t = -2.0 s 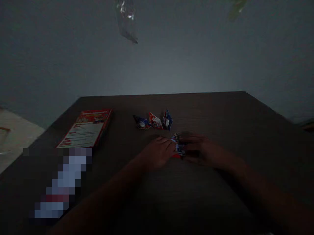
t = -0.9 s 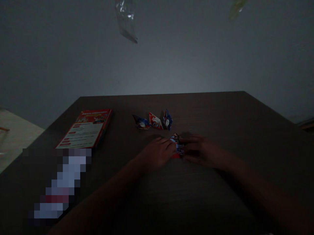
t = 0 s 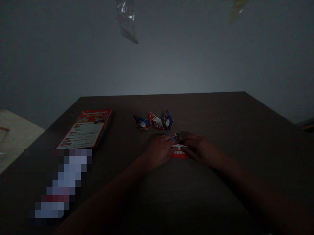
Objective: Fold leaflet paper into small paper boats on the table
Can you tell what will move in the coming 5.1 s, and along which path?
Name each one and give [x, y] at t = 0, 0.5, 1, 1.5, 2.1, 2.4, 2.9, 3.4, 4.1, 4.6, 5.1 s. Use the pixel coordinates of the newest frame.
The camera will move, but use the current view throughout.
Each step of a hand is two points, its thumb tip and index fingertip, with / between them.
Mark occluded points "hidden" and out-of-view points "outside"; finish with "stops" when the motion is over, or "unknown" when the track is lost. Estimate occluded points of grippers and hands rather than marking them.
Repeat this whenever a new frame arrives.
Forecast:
left hand: [176, 148]/[175, 147] [176, 148]/[176, 145] [177, 148]/[177, 145] [174, 147]/[170, 145] [176, 147]/[168, 146] [172, 147]/[164, 147] [167, 147]/[158, 148] [161, 148]/[153, 150] [158, 148]/[154, 148] [172, 153]/[169, 147] [174, 154]/[176, 148]
right hand: [183, 149]/[180, 148] [182, 148]/[180, 147] [181, 149]/[178, 148] [182, 148]/[178, 145] [179, 147]/[179, 145] [179, 146]/[182, 145] [185, 146]/[193, 148] [192, 147]/[196, 148] [194, 147]/[192, 141] [190, 142]/[191, 144] [187, 145]/[188, 142]

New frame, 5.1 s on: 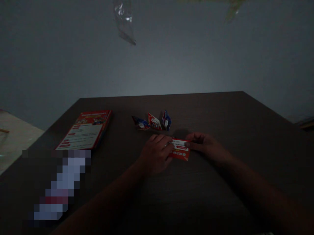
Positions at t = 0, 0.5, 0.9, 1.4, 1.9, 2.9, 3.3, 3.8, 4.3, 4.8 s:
red and blue folded leaflet: [177, 148] [178, 144] [176, 144] [167, 137] [176, 149] [175, 144] [174, 142] stops
left hand: [172, 155]/[174, 148] [180, 158]/[177, 148] [171, 149]/[173, 147] [168, 136]/[164, 135] [164, 143]/[158, 128] [175, 155]/[177, 144] [175, 152]/[176, 144] [173, 149]/[173, 145] [174, 146]/[172, 147] [173, 146]/[170, 146]
right hand: [186, 145]/[187, 143] [189, 142]/[187, 137] [190, 137]/[188, 135] [180, 144]/[179, 133] [183, 147]/[180, 139] [181, 154]/[176, 146] [180, 153]/[174, 145] [179, 147]/[174, 143] [178, 147]/[175, 145] [178, 145]/[180, 146]

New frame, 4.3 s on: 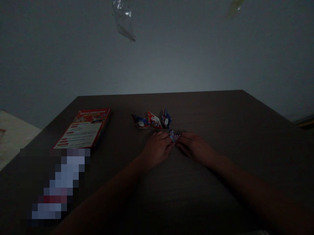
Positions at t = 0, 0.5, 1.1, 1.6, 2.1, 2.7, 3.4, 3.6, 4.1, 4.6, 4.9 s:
left hand: [174, 145]/[172, 146] [173, 145]/[170, 145] [172, 143]/[169, 142] [175, 145]/[175, 144] [175, 144]/[171, 144] [174, 144]/[167, 144] [167, 143]/[160, 144] [166, 143]/[159, 145] [160, 144]/[156, 145] [159, 145]/[161, 140] [170, 151]/[175, 146]
right hand: [178, 145]/[175, 144] [178, 144]/[180, 145] [178, 143]/[180, 144] [179, 145]/[176, 145] [178, 143]/[179, 144] [178, 143]/[179, 144] [182, 143]/[182, 138] [186, 143]/[186, 138] [193, 143]/[192, 139] [193, 142]/[191, 138] [188, 145]/[181, 143]

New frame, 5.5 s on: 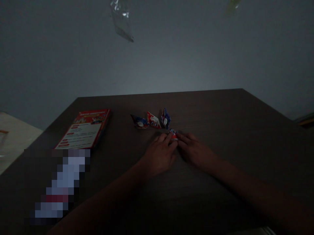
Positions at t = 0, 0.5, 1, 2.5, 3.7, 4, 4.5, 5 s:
left hand: [173, 154]/[176, 145] [180, 152]/[176, 134] [179, 154]/[176, 133] [181, 160]/[175, 134] [173, 149]/[170, 133] [175, 148]/[172, 137] [175, 144]/[173, 141] [176, 143]/[170, 139]
right hand: [180, 150]/[173, 143] [180, 148]/[172, 137] [177, 143]/[171, 132] [176, 146]/[172, 131] [182, 145]/[179, 134] [183, 146]/[180, 134] [184, 144]/[184, 135] [181, 146]/[185, 122]

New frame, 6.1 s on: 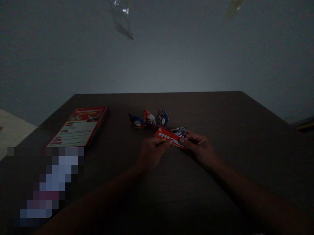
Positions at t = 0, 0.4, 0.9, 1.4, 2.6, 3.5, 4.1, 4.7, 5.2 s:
red and blue folded leaflet: [173, 136] [172, 135] [172, 136] [171, 138] [172, 137] [177, 136] [179, 132] [179, 132] [181, 129]
left hand: [173, 141]/[173, 145] [171, 139]/[172, 143] [173, 141]/[173, 144] [173, 142]/[172, 140] [169, 139]/[169, 145] [170, 144]/[172, 138] [171, 146]/[172, 136] [172, 147]/[173, 137] [172, 145]/[170, 134]
right hand: [180, 140]/[179, 143] [178, 147]/[180, 130] [177, 147]/[179, 138] [177, 148]/[177, 144] [180, 142]/[177, 142] [185, 142]/[184, 135] [183, 145]/[183, 139] [181, 143]/[177, 139] [181, 144]/[177, 141]

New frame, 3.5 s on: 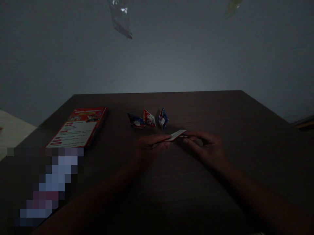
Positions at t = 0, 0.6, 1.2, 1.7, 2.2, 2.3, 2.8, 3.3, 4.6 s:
red and blue folded leaflet: [177, 135] [179, 131] [179, 131] [181, 129] stops
right hand: [185, 141]/[183, 135] [183, 144]/[183, 138] [181, 143]/[177, 138] [181, 144]/[177, 141] [177, 146]/[176, 143] [177, 145]/[177, 144] [177, 146]/[177, 143] [177, 145]/[176, 144] [178, 145]/[177, 140]

